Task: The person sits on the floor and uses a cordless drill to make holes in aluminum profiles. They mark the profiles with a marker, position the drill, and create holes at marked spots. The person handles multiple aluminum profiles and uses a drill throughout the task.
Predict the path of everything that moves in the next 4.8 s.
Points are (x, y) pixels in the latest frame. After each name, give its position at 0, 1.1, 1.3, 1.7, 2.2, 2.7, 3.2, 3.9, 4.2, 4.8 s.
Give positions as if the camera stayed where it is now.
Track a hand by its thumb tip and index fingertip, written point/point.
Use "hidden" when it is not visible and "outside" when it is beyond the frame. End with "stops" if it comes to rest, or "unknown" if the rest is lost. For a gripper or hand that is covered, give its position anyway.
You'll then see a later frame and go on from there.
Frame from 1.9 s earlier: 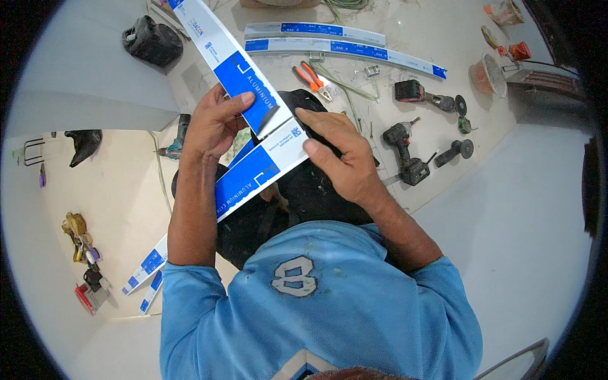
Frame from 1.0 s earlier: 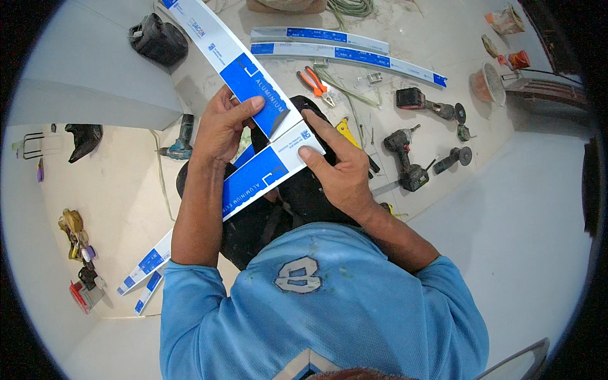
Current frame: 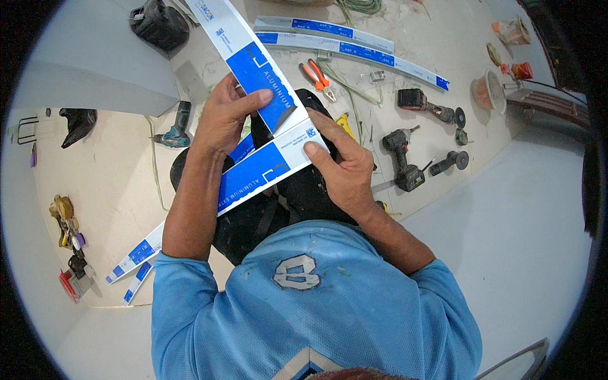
short aluminum profile with blue and white film: (233, 42) (241, 39) (241, 39) (235, 38) (255, 35) (250, 1) (236, 17) (235, 16) (240, 8) (247, 8)
long aluminum profile with blue and white film: (224, 192) (225, 192) (223, 195) (224, 192) (227, 186) (233, 163) (222, 191) (222, 190) (224, 184) (224, 184)
left hand: (269, 92)/(259, 72) (275, 95)/(269, 77) (274, 96)/(267, 75) (252, 50)/(266, 45) (269, 29)/(277, 37) outside/(279, 7) (256, 6)/(266, 19) (254, 9)/(266, 20) (260, 5)/(272, 15) (265, 4)/(279, 15)
right hand: (309, 148)/(310, 118) (310, 122)/(315, 105) (304, 119)/(306, 111) (306, 122)/(308, 114) (309, 151)/(323, 147) (330, 108)/(338, 105) (317, 130)/(326, 107) (320, 129)/(325, 106) (324, 124)/(329, 102) (321, 107)/(328, 97)

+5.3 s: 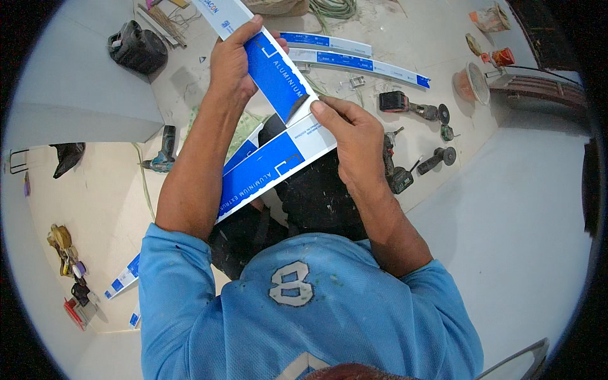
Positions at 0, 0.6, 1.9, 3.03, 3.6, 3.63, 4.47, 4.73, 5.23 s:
short aluminum profile with blue and white film: (237, 24) (242, 35) (243, 32) (245, 30) (240, 36) (239, 36) (226, 33) stops
left hand: (258, 22)/(267, 31) (261, 28)/(272, 40) (262, 28)/(269, 38) (266, 29)/(273, 38) (260, 33)/(270, 44) (257, 34)/(269, 45) (247, 33)/(247, 44) (244, 33)/(245, 45) (237, 34)/(237, 43)
right hand: (314, 108)/(317, 103) (312, 106)/(315, 103) (314, 126)/(323, 107) (320, 114)/(321, 103) (312, 136)/(323, 112) (310, 137)/(322, 112) (349, 146)/(353, 146) (348, 145)/(351, 145) (342, 157)/(345, 157)

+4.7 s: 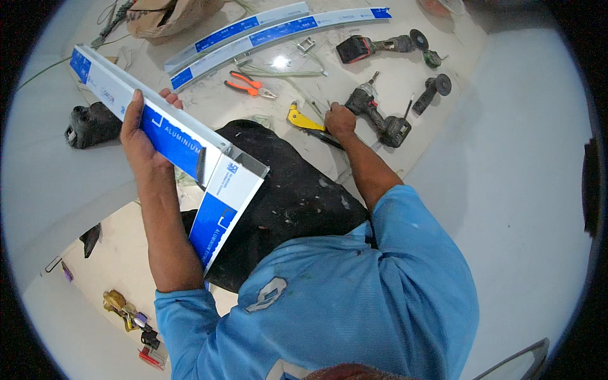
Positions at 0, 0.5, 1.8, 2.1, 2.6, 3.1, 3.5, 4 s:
short aluminum profile with blue and white film: (128, 101) (130, 102) (130, 102) (131, 103) (125, 84) (63, 81) (134, 93) (173, 108)
long aluminum profile with blue and white film: (201, 249) (201, 249) (201, 249) (201, 249) (206, 263) (166, 220) (191, 203) (210, 205)
left hand: (138, 94)/(155, 94) (135, 98)/(148, 95) (139, 95)/(157, 94) (142, 93)/(161, 90) (140, 70)/(149, 68) (92, 55)/(99, 45) (158, 102)/(148, 104) (195, 121)/(186, 125)
right hand: (328, 112)/(331, 110) (325, 128)/(329, 127) (358, 106)/(355, 109) (280, 187)/(267, 133) (272, 163)/(264, 127) (201, 90)/(200, 81) (234, 102)/(234, 91) (258, 129)/(261, 119)

